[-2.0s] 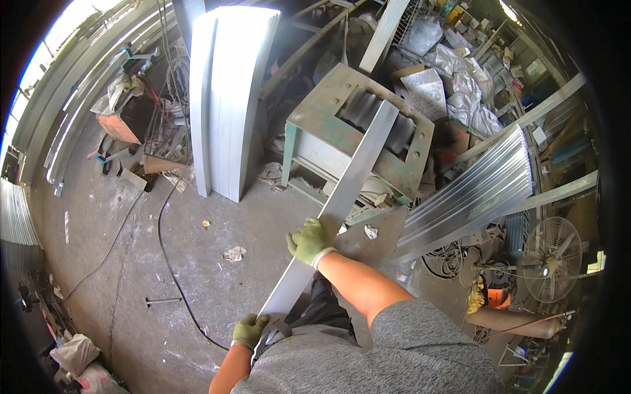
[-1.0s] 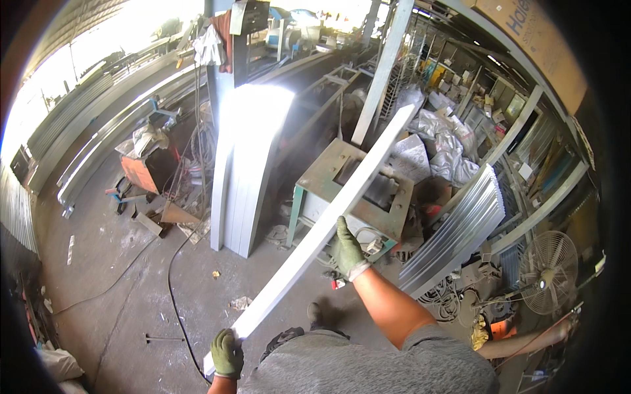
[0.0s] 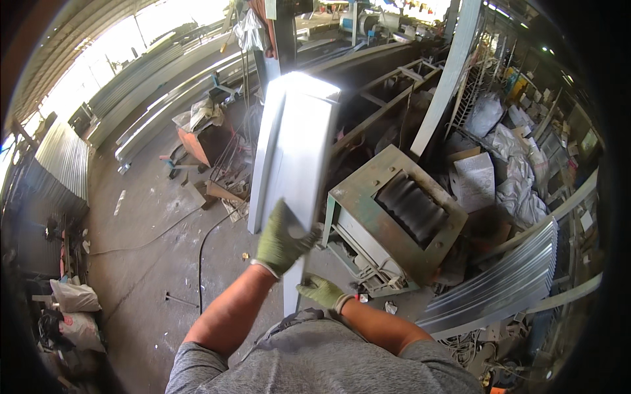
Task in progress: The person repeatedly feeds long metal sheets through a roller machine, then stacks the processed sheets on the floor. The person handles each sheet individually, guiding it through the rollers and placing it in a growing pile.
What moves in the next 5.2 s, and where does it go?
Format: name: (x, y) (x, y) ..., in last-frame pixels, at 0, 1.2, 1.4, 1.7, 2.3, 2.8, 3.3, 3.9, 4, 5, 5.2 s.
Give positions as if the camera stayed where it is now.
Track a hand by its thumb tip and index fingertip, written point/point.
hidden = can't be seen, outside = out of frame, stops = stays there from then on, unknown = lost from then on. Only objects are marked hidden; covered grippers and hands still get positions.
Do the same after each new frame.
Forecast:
long narrow silver metal sheet: (301, 187) (248, 150) (254, 148) (267, 141) (269, 143) (258, 150) stops
long narrow silver metal sheet: hidden hidden hidden hidden hidden hidden (481, 322) (481, 322) (481, 322) (490, 310) (491, 309)
left hand: (320, 232)/(294, 194) (256, 157)/(245, 144) (262, 155)/(250, 142) (272, 151)/(260, 138) (274, 150)/(264, 139) (269, 145)/(261, 135) (257, 222)/(251, 217) (288, 259)/(283, 252) (290, 258)/(286, 251) (312, 286)/(304, 279) (307, 291)/(298, 283)
right hand: (304, 282)/(300, 278) (350, 294)/(353, 296) (348, 301)/(354, 305) (342, 304)/(347, 308) (331, 307)/(337, 312) (323, 294)/(329, 300) (329, 324)/(332, 329) (366, 357)/(368, 365) (375, 356)/(377, 365) (481, 304)/(493, 320) (482, 304)/(493, 319)

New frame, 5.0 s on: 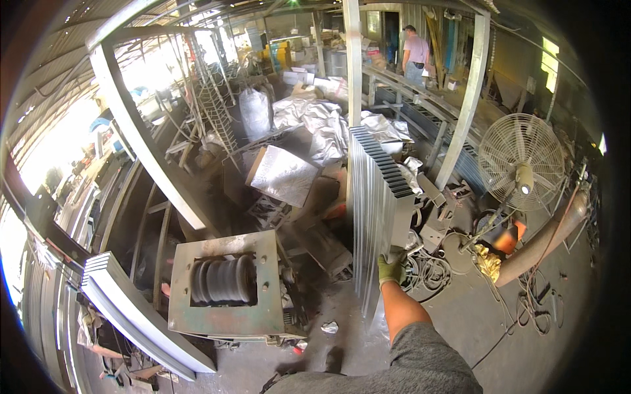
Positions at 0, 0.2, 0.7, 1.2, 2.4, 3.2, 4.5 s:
long narrow silver metal sheet: (393, 251) (393, 249) (390, 269) (351, 326) (252, 345) (246, 336) (239, 281)
left hand: (248, 384)/(241, 383) (249, 390)/(241, 388) (266, 391)/(261, 388) outside/(258, 387) outside outside (242, 309)/(241, 308)
right hand: (381, 256)/(409, 248) (382, 255)/(408, 248) (380, 279)/(394, 266) (346, 323)/(354, 311) (243, 350)/(243, 346) (232, 302)/(249, 311) (357, 354)/(362, 358)

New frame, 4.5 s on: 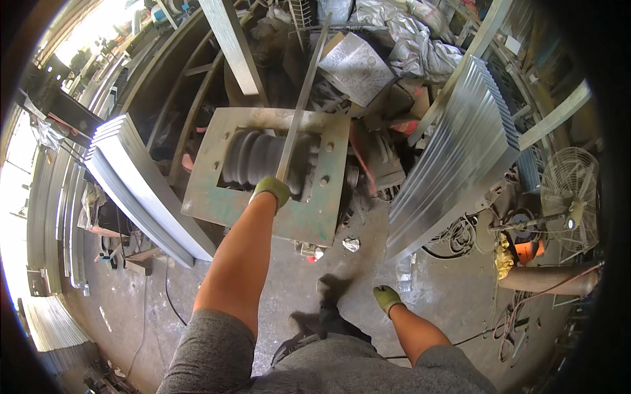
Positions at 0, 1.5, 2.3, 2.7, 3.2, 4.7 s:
long narrow silver metal sheet: (285, 165) (291, 150) (287, 214) (283, 247) (278, 275) (270, 212)
left hand: (278, 200)/(275, 198) (275, 259)/(268, 262) (277, 336)/(275, 334) (272, 362)/(270, 357) (258, 386)/(256, 379) (256, 318)/(253, 318)
right hand: (375, 287)/(376, 293) (362, 272)/(360, 276) (261, 213)/(267, 203) (260, 261)/(270, 260) (249, 323)/(257, 320) (241, 203)/(248, 202)

